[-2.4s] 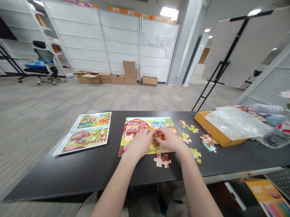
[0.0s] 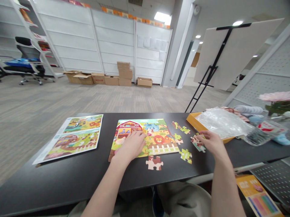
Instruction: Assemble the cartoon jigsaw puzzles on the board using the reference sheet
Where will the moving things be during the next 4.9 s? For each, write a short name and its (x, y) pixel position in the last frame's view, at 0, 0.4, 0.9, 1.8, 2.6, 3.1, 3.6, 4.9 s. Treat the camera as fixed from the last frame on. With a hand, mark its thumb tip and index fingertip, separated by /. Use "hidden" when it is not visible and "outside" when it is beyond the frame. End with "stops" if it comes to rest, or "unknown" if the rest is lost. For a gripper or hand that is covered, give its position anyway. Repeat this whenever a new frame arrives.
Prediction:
cow face puzzle piece: (199, 138) (161, 133) (142, 137) (146, 134) (148, 134) (148, 136) (147, 132) (165, 130)
left hand: (144, 140)/(146, 137) (148, 136)/(151, 135) (144, 134)/(143, 131) (145, 132)/(143, 132) (147, 142)/(146, 130) (149, 137)/(147, 136) (149, 138)/(146, 129) (141, 141)/(142, 141)
right hand: (195, 136)/(198, 134) (164, 130)/(164, 129) (147, 132)/(147, 130) (152, 131)/(152, 130) (152, 131)/(151, 130) (151, 131)/(153, 131) (151, 131)/(153, 128) (166, 128)/(168, 127)

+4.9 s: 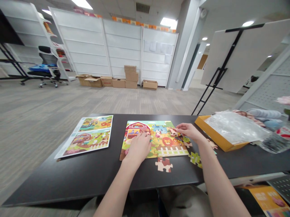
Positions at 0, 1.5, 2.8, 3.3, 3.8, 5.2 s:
cream and brown cow body puzzle piece: (212, 144) (212, 144) hidden (211, 143) (208, 142) (173, 141)
left hand: (149, 142)/(150, 142) (149, 141)/(149, 140) (150, 141)/(150, 139) (150, 140)/(149, 139) (150, 140)/(149, 138) (166, 140)/(164, 135)
right hand: (174, 130)/(175, 129) (176, 138)/(176, 134) (191, 129)/(190, 129) (211, 143)/(212, 144) (204, 142)/(209, 144) (174, 143)/(171, 134)

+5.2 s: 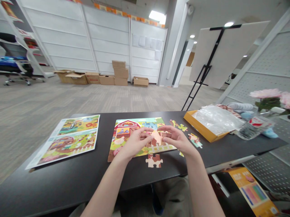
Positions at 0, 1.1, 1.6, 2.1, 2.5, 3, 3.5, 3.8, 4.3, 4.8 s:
cream and brown cow body puzzle piece: (157, 138) (149, 136) (153, 134) (156, 132) (156, 132) (161, 131) (161, 137) (161, 136) (162, 135) (163, 137)
left hand: (156, 137)/(154, 132) (148, 133)/(145, 132) (151, 132)/(148, 129) (152, 138)/(155, 128) (151, 138)/(154, 127) (156, 137)/(157, 131) (157, 141)/(158, 140) (157, 140)/(157, 140) (165, 149)/(165, 141) (164, 154)/(162, 145)
right hand: (163, 140)/(160, 130) (153, 142)/(151, 133) (156, 134)/(157, 131) (160, 132)/(161, 135) (161, 133)/(162, 135) (166, 128)/(165, 129) (170, 127)/(169, 129) stops

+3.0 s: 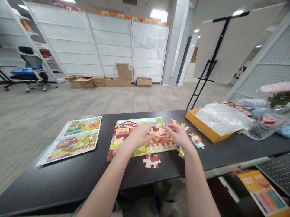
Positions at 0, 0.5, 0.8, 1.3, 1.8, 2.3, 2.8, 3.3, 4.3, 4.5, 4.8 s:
cream and brown cow body puzzle piece: (159, 131) (160, 137) stops
brown and green path puzzle piece: (174, 122) (174, 122) (174, 122) (174, 122) (174, 122) (174, 122) (175, 125) (176, 123) (160, 132) (160, 132) (158, 131)
left hand: (154, 137)/(155, 132) (156, 142)/(156, 141) (156, 140)/(156, 140) (163, 150)/(164, 141) (162, 155)/(160, 146) (161, 153)/(161, 145) (161, 153)/(161, 145) (160, 151)/(161, 143) (155, 132)/(155, 131) (156, 134)/(156, 131) (158, 138)/(156, 129)
right hand: (164, 128)/(164, 129) (168, 128)/(168, 130) (167, 128)/(168, 130) (168, 129)/(167, 130) (167, 130)/(166, 130) (194, 126)/(193, 126) (173, 128)/(174, 127) (174, 124)/(177, 120) (165, 132)/(164, 129) (166, 129)/(167, 126) (162, 127)/(162, 127)

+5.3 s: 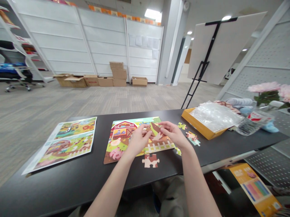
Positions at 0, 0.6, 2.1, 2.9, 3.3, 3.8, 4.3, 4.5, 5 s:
brown and green path puzzle piece: (155, 130) (155, 130) (165, 132) (146, 137) (138, 141) (135, 149) (125, 149) (129, 151) (134, 152)
left hand: (152, 132)/(151, 129) (153, 131)/(152, 126) (153, 141)/(154, 142) (138, 135)/(138, 133) (137, 139)/(138, 139) (133, 144)/(134, 145) (123, 146)/(122, 150) (129, 147)/(128, 150) (133, 146)/(132, 148)
right hand: (160, 129)/(158, 126) (159, 128)/(158, 123) (168, 131)/(166, 127) (151, 131)/(155, 130) (144, 136)/(150, 137) (145, 142)/(150, 143) (150, 136)/(154, 138) (149, 137)/(152, 139) (147, 141)/(148, 142)

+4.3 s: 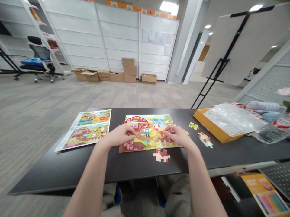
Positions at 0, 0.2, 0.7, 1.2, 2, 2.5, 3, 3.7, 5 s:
brown and green path puzzle piece: (141, 140) (145, 143) (148, 145) (151, 145) (152, 145) (152, 145) (151, 144) (149, 143) hidden
left hand: (137, 138)/(136, 141) (142, 140)/(141, 142) (145, 139)/(144, 141) (148, 152)/(151, 144) (150, 148)/(154, 142) (149, 148)/(153, 143) (148, 151)/(150, 143) (145, 150)/(144, 142) (165, 156)/(163, 156)
right hand: (162, 132)/(165, 134) (161, 132)/(164, 135) (159, 136)/(159, 137) (158, 140)/(158, 141) (158, 140)/(158, 140) (158, 141)/(156, 142) (156, 143)/(153, 142) (156, 142)/(154, 142) (196, 124)/(195, 127)

